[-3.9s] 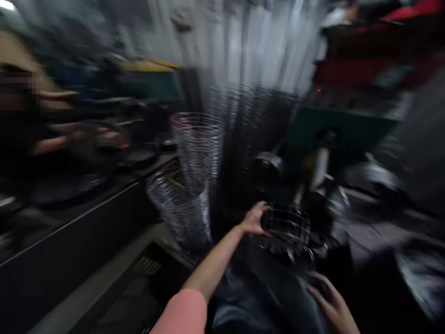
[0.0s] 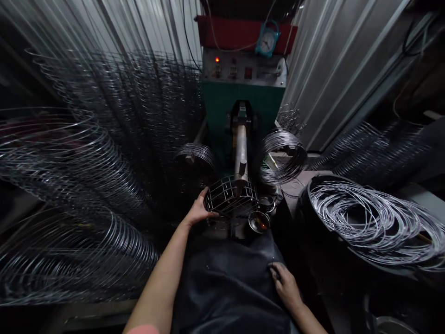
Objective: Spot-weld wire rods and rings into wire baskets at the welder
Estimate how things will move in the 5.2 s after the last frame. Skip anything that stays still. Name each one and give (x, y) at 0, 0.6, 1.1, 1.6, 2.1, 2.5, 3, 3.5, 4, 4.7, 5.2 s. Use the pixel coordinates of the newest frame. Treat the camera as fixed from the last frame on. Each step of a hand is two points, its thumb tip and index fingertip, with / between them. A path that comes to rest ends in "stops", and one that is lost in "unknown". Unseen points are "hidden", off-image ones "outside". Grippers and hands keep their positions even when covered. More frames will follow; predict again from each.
round wire grid basket: (232, 212) (230, 233) (237, 231) (236, 222) (238, 214) (236, 209) (234, 203) (232, 198) (233, 224) (238, 223) (239, 219)
right hand: (272, 272)/(267, 267) (245, 259)/(236, 256) (246, 243)/(236, 234) (244, 228)/(237, 224) (245, 216)/(237, 213) (244, 217)/(242, 207) (270, 240)/(268, 236) (268, 260)/(267, 257) (238, 238)/(230, 238) (239, 232)/(234, 229) (240, 219)/(236, 218)

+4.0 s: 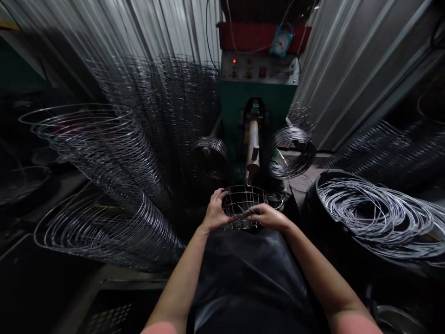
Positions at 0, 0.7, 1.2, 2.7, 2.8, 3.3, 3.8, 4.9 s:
round wire grid basket: (243, 207) (248, 208) (249, 205) (242, 183) (242, 183) (242, 210) (242, 210) (245, 198)
left hand: (235, 216)/(228, 192) (240, 215)/(238, 191) (242, 206)/(242, 184) unknown
right hand: (248, 218)/(241, 218) (249, 216)/(244, 213) (250, 205)/(246, 204) (274, 244)/(273, 242) (274, 244)/(273, 242) (248, 214)/(243, 214) (247, 216)/(242, 211) (253, 201)/(251, 192)

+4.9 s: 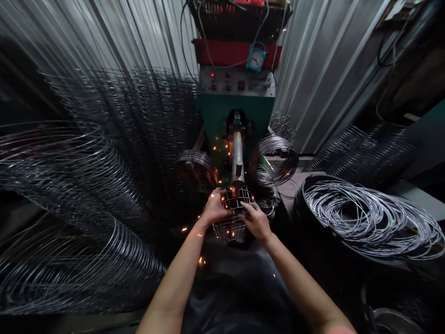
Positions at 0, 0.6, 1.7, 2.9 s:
round wire grid basket: (233, 212) (233, 206) (236, 221) (237, 223)
right hand: (241, 214)/(238, 205) (258, 251)/(256, 254) (263, 235)/(260, 236) (244, 204)/(245, 207)

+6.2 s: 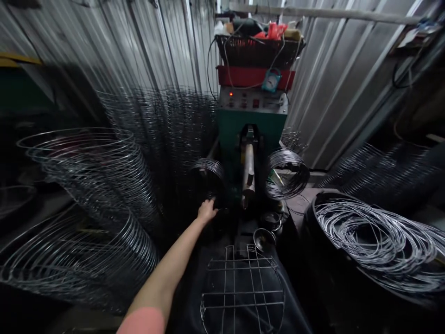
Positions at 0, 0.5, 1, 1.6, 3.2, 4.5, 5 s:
round wire grid basket: (243, 292) (243, 292) (243, 292) (243, 292) (237, 292) (240, 295) (240, 315)
large wire ring: hidden hidden (322, 282) (248, 287) (236, 297) (240, 298) (240, 320)
left hand: (217, 209)/(215, 197) (219, 209)/(220, 206) (200, 203)/(195, 190) (187, 252)/(190, 246) (196, 325)/(205, 278) (189, 309)/(180, 264) (136, 273)/(146, 257)

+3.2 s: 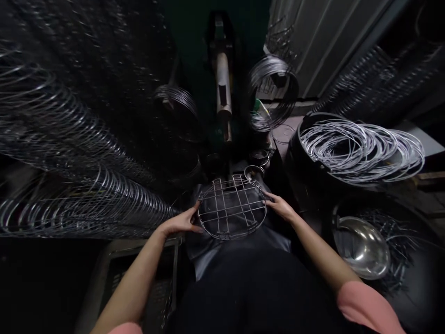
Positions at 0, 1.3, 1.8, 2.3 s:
large wire ring: hidden hidden (157, 179) (233, 206)
left hand: (202, 228)/(203, 203) (194, 221)/(178, 197) (112, 197)/(122, 186) (203, 196)/(201, 185)
right hand: (263, 201)/(261, 190) (264, 203)/(262, 196) (262, 180)/(256, 166) (266, 188)/(263, 182)

